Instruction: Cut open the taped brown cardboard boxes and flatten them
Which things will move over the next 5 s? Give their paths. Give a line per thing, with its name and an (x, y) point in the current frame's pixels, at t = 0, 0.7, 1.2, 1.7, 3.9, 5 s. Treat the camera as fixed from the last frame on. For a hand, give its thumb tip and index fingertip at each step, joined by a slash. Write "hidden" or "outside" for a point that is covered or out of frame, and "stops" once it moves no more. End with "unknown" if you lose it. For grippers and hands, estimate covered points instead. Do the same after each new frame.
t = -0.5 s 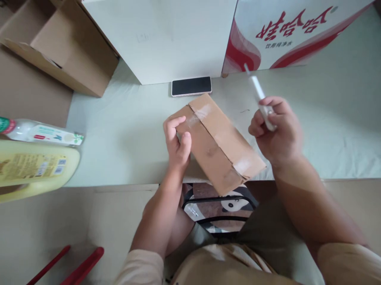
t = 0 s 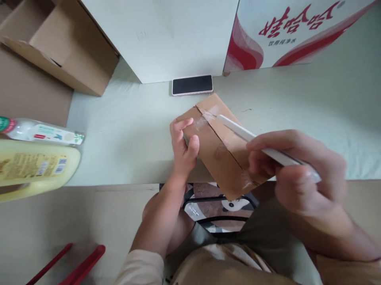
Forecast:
white utility knife: (265, 148) (248, 152) (264, 166) (280, 187) hidden hidden
taped brown cardboard box: (221, 146) (219, 144) (220, 143) (221, 143) (226, 142) (222, 125)
left hand: (194, 138)/(191, 121) (199, 137)/(194, 120) (199, 137)/(194, 120) (198, 136)/(194, 120) (193, 136)/(189, 119) (193, 137)/(186, 128)
right hand: (288, 174)/(249, 155) (234, 162)/(233, 152) (261, 189)/(246, 166) (315, 236)/(269, 201) (263, 134)/(250, 135) (272, 137)/(269, 123)

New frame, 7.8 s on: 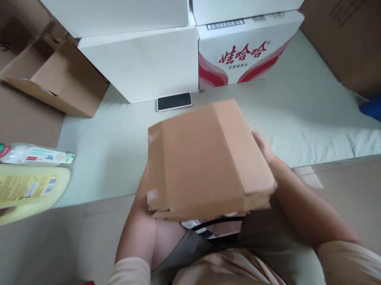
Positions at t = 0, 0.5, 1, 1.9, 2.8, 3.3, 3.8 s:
taped brown cardboard box: hidden (194, 129) (213, 133) (306, 43) stops
taped brown cardboard box: (63, 79) (63, 79) (63, 79) (63, 79) (63, 79) (69, 86) (152, 114)

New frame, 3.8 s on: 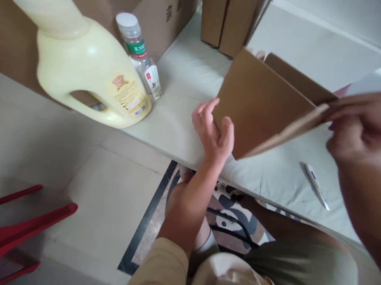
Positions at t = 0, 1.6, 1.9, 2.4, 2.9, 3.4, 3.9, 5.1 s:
white utility knife: (316, 185) (316, 185) (316, 185) (316, 185) (316, 185) (319, 175) (321, 154) (350, 189)
taped brown cardboard box: (271, 103) (296, 172) (296, 173) (300, 144) (320, 171) (318, 169) (318, 168) (326, 169)
left hand: (229, 119)/(220, 102) (317, 184)/(294, 156) (326, 177)/(311, 160) unknown
right hand: (330, 111)/(317, 121) outside/(352, 180) (368, 200)/(348, 193) (374, 207)/(343, 167) outside/(354, 203) (345, 180)/(334, 176) (334, 170)/(329, 159) outside/(374, 188)

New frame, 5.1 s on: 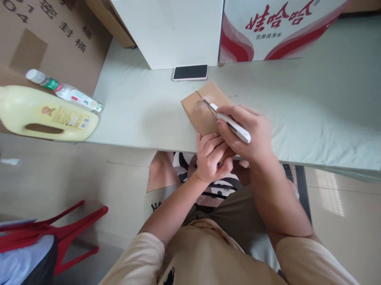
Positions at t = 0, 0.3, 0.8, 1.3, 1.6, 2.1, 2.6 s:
white utility knife: (229, 122) (226, 124) (254, 135) (236, 146) (233, 144) (265, 160) (320, 179)
taped brown cardboard box: (207, 113) (207, 113) (211, 114) (214, 114) (214, 114) (217, 118) (220, 120)
left hand: (232, 158)/(233, 145) (231, 157)/(233, 145) (230, 157)/(233, 140) (232, 158)/(231, 142) (233, 160)/(229, 143) (229, 156)/(227, 146) (231, 156)/(224, 150)
right hand: (220, 121)/(215, 114) (219, 122)/(215, 119) (244, 128)/(243, 135) (223, 144)/(229, 146) (226, 138)/(226, 144) (252, 150)/(248, 157) (317, 168)/(295, 174)

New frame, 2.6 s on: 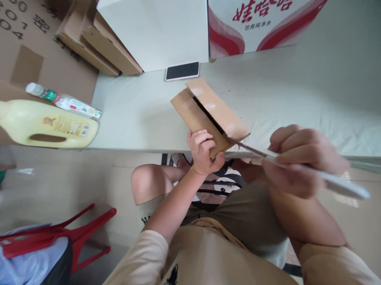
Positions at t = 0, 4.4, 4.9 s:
white utility knife: (304, 170) (238, 103) (238, 103)
taped brown cardboard box: (208, 116) (191, 116) (206, 121)
left hand: (222, 153)/(216, 147) (163, 144)/(156, 133) (168, 152)/(177, 144)
right hand: (297, 159)/(282, 166) (238, 107)/(214, 118) (232, 120)/(226, 120)

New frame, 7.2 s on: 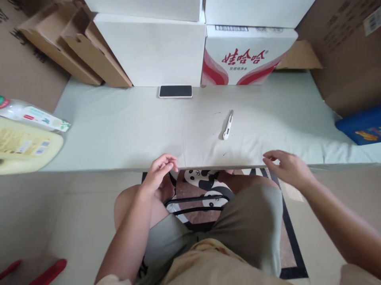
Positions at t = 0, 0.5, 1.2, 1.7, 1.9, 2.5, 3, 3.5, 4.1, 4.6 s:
taped brown cardboard box: (98, 52) (98, 52) (98, 52) (98, 52) (98, 52) (98, 52) (105, 65) (160, 138) (189, 134) (196, 122)
left hand: (173, 164)/(175, 162) (180, 169)/(183, 166) (171, 171)/(177, 168) (168, 170)/(173, 170) (163, 165)/(168, 167) (148, 166)/(151, 173) (146, 167)/(148, 174) (138, 165)/(130, 158) (153, 162)/(143, 146) (158, 126)/(165, 113)
right hand: (264, 158)/(262, 159) (277, 195)/(275, 191) (257, 200)/(268, 205) unknown

